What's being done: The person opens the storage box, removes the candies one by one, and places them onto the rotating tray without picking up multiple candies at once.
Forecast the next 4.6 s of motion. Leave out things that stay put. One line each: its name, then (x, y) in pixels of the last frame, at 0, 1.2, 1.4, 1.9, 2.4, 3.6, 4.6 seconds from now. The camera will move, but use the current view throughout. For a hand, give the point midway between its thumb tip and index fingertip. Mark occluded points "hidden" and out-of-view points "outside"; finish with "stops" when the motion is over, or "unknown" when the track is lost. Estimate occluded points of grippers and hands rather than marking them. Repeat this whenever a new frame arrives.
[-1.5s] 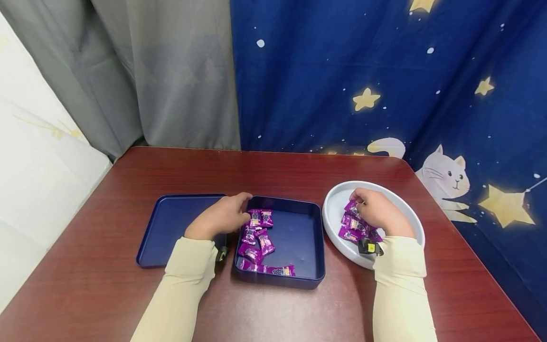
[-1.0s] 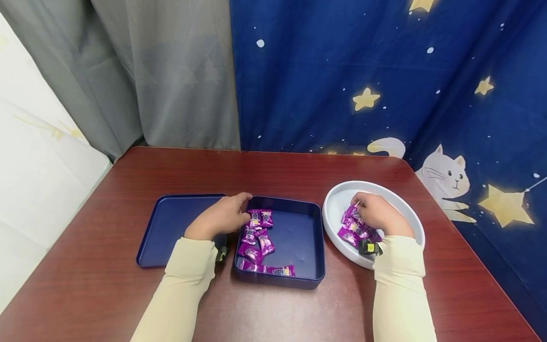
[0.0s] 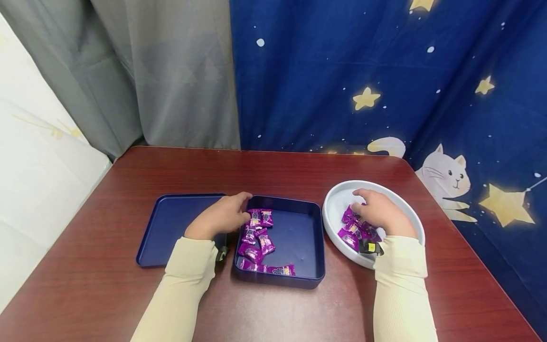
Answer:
purple wrapped candy: (281, 271) (281, 271) (281, 271) (281, 271) (281, 271) (281, 271) (286, 251)
right hand: (348, 200) (325, 199) (316, 200) (287, 214) (275, 228) (275, 255) (278, 243)

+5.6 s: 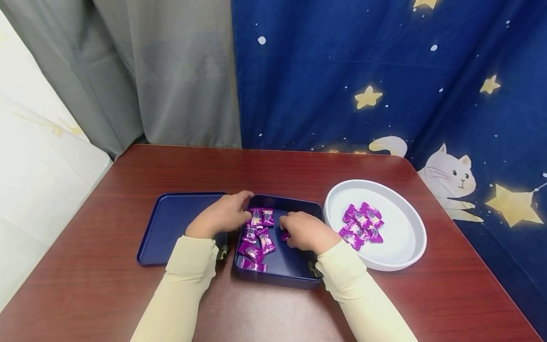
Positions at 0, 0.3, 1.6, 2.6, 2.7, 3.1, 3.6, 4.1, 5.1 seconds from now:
purple wrapped candy: (286, 237) (287, 236) (287, 236) (287, 233) (287, 232) (290, 230) (303, 223) (320, 215) (349, 212)
right hand: (281, 239) (282, 238) (283, 239) (284, 236) (284, 234) (287, 231) (298, 226) (316, 218) (346, 213)

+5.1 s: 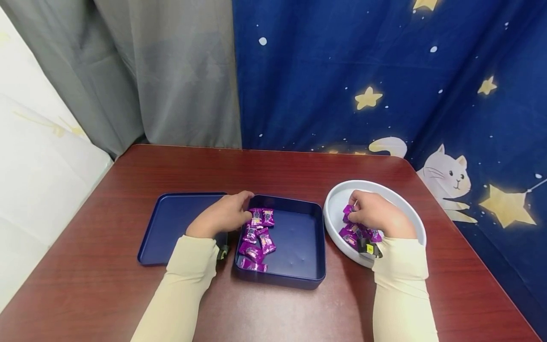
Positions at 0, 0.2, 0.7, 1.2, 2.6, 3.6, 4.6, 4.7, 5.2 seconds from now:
right hand: (346, 214) (350, 214) (354, 216) (354, 215) (356, 208) (311, 211) (261, 233) (258, 235) (264, 245)

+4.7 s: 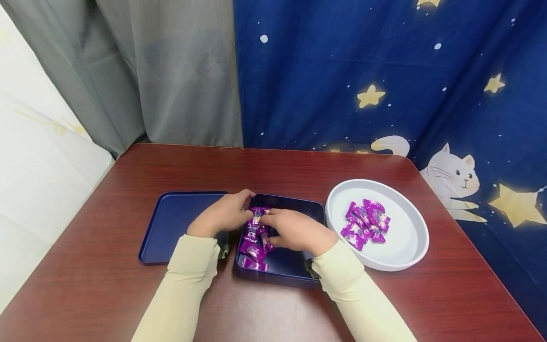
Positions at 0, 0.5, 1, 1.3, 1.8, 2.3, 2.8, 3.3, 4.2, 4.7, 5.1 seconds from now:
purple wrapped candy: (268, 243) (274, 238) (279, 238) (280, 234) (289, 226) (311, 211) (337, 201) (365, 199) (371, 207) stops
right hand: (259, 234) (265, 245) (275, 242) (274, 237) (280, 228) (302, 215) (329, 203) (358, 204) (367, 216) (366, 216) (366, 211)

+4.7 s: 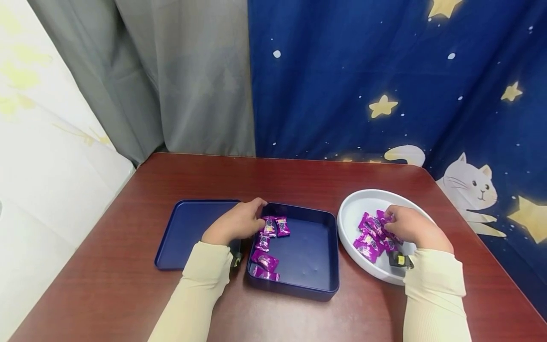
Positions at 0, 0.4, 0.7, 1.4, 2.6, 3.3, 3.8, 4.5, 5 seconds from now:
purple wrapped candy: (282, 226) (282, 226) (282, 226) (282, 226) (283, 228) (288, 233) (292, 236) (297, 235) (299, 231)
right hand: (381, 227) (380, 221) (364, 215) (308, 219) (275, 234) (287, 242) (290, 241) (294, 239) (296, 232)

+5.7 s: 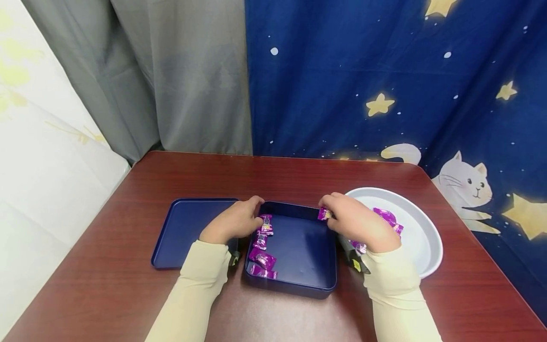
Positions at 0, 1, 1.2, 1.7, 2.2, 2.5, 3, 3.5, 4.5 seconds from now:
purple wrapped candy: (325, 214) (376, 214) (375, 216) (375, 215) hidden hidden hidden hidden hidden
purple wrapped candy: (267, 224) (267, 224) (267, 224) (267, 224) (267, 224) (267, 224) (267, 224) (267, 224) (277, 238)
right hand: (320, 215) (372, 216) (371, 220) (371, 219) (359, 209) (341, 208) (297, 219) (274, 223) (275, 235)

